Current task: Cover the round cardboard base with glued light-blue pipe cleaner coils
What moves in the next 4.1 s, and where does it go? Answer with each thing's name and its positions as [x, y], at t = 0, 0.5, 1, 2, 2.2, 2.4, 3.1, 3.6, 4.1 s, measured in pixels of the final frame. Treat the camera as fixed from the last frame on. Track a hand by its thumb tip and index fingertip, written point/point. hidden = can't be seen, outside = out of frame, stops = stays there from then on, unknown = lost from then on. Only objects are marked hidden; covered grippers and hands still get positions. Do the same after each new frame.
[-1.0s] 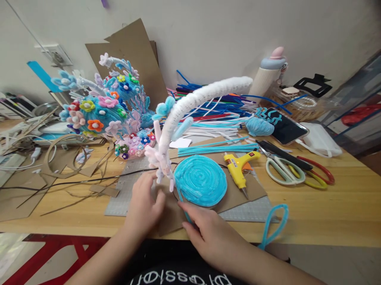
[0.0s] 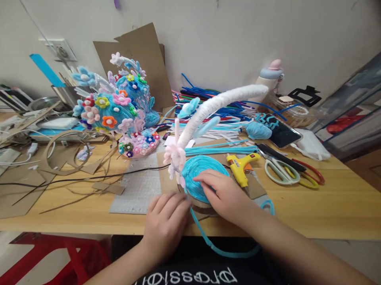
long light-blue pipe cleaner strand: [229, 254] [231, 257] [225, 248] [225, 248] [224, 247] [225, 246] [265, 234] [271, 238] [271, 237]
left hand: [184, 206]/[192, 201] [188, 209]/[196, 207] [184, 197]/[187, 196] [182, 190]/[187, 193] [183, 188]/[186, 192] [184, 189]/[186, 192] [172, 205]/[184, 193] [168, 198]/[185, 190] [172, 197]/[186, 189]
right hand: [204, 184]/[192, 183] [201, 184]/[190, 184] [203, 183]/[192, 183] [202, 184]/[191, 183] [201, 183]/[191, 183] [201, 184]/[191, 183] [194, 219]/[190, 195] [201, 216]/[190, 203] [202, 215]/[191, 208]

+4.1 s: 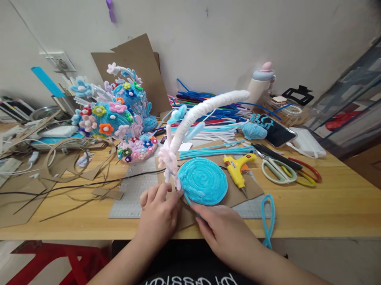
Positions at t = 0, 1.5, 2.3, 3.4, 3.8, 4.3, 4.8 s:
round cardboard base with blue coil and white arch: [202, 182] [202, 183] [203, 183] [202, 182] [200, 183] [193, 185] [190, 186]
long light-blue pipe cleaner strand: [267, 237] [281, 234] [282, 225] [252, 233] [243, 230] [215, 238] [215, 238]
left hand: [170, 201]/[184, 192] [184, 193]/[182, 192] [179, 209]/[191, 196] [199, 215]/[213, 202] [192, 208]/[189, 194] [162, 191]/[167, 178] [163, 187]/[170, 178]
right hand: [200, 218]/[189, 211] [219, 208]/[214, 211] [218, 205]/[213, 200] [230, 185]/[220, 181] [213, 175]/[204, 162] [213, 198]/[206, 178] [187, 176]/[178, 171]

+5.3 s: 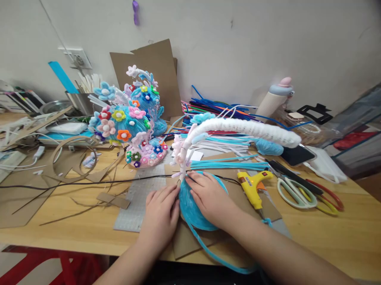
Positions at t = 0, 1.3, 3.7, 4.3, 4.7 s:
left hand: [176, 201]/[181, 188] [176, 201]/[181, 188] [174, 199]/[171, 185] [169, 208]/[169, 209] [166, 204]/[159, 220]
right hand: [192, 189]/[182, 179] [199, 197]/[193, 202] [232, 234]/[225, 208] [241, 235]/[230, 218] [237, 236]/[224, 223]

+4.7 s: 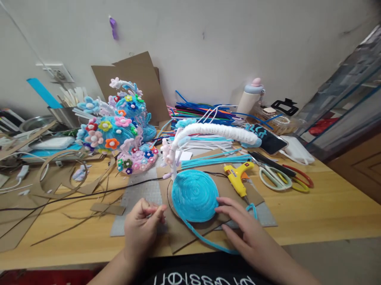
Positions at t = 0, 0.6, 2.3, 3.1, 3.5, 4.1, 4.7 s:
yellow hot glue gun: [236, 177] [236, 177] [236, 177] [236, 177] [236, 177] [267, 150] [248, 223]
left hand: [159, 204]/[154, 220] [174, 206]/[172, 196] [180, 215]/[185, 210] [173, 213]/[178, 199] [176, 217]/[182, 204] [176, 218]/[182, 205] [184, 223]/[186, 218]
right hand: [225, 223]/[214, 214] [238, 236]/[227, 225] [261, 259]/[245, 249] [251, 189]/[242, 182] [236, 173]/[234, 166] [259, 159]/[255, 153] [240, 228]/[232, 216]

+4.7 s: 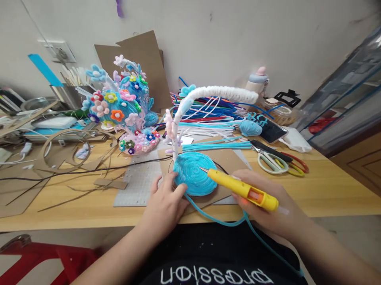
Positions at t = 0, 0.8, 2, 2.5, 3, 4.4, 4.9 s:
yellow hot glue gun: [244, 190] [215, 211] [192, 180] [189, 179] [193, 183] [212, 190] [216, 195]
left hand: [183, 197]/[185, 193] [177, 198]/[180, 199] [175, 199]/[177, 198] stops
right hand: [236, 197]/[229, 185] [219, 212]/[216, 212] [188, 186]/[201, 191] [187, 184]/[199, 189] [191, 188]/[205, 194] [207, 196]/[223, 204] [210, 201]/[219, 204]

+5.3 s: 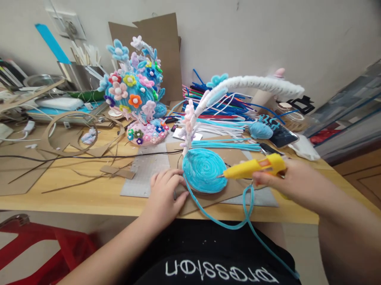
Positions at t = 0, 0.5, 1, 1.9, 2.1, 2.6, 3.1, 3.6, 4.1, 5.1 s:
long light-blue pipe cleaner strand: [235, 227] [235, 227] [248, 211] [256, 208] [257, 207] [259, 201] [260, 201] [260, 202] [261, 201] [243, 204]
yellow hot glue gun: [256, 168] [249, 149] [251, 152] stops
left hand: [183, 191]/[186, 187] [171, 186]/[186, 181] [171, 186]/[186, 184] [176, 186]/[191, 184] [176, 187]/[191, 184] [179, 188]/[191, 185] [178, 190]/[192, 181] [184, 195]/[195, 186] [195, 206]/[206, 191] [193, 189]/[183, 152]
right hand: [249, 173]/[253, 177] [249, 146]/[249, 145] [207, 217]/[194, 202] [218, 202]/[204, 200] [219, 200]/[205, 199] [219, 195]/[208, 197] [219, 194]/[208, 196] [219, 195]/[208, 195] [220, 196]/[208, 196] [230, 169]/[227, 162]

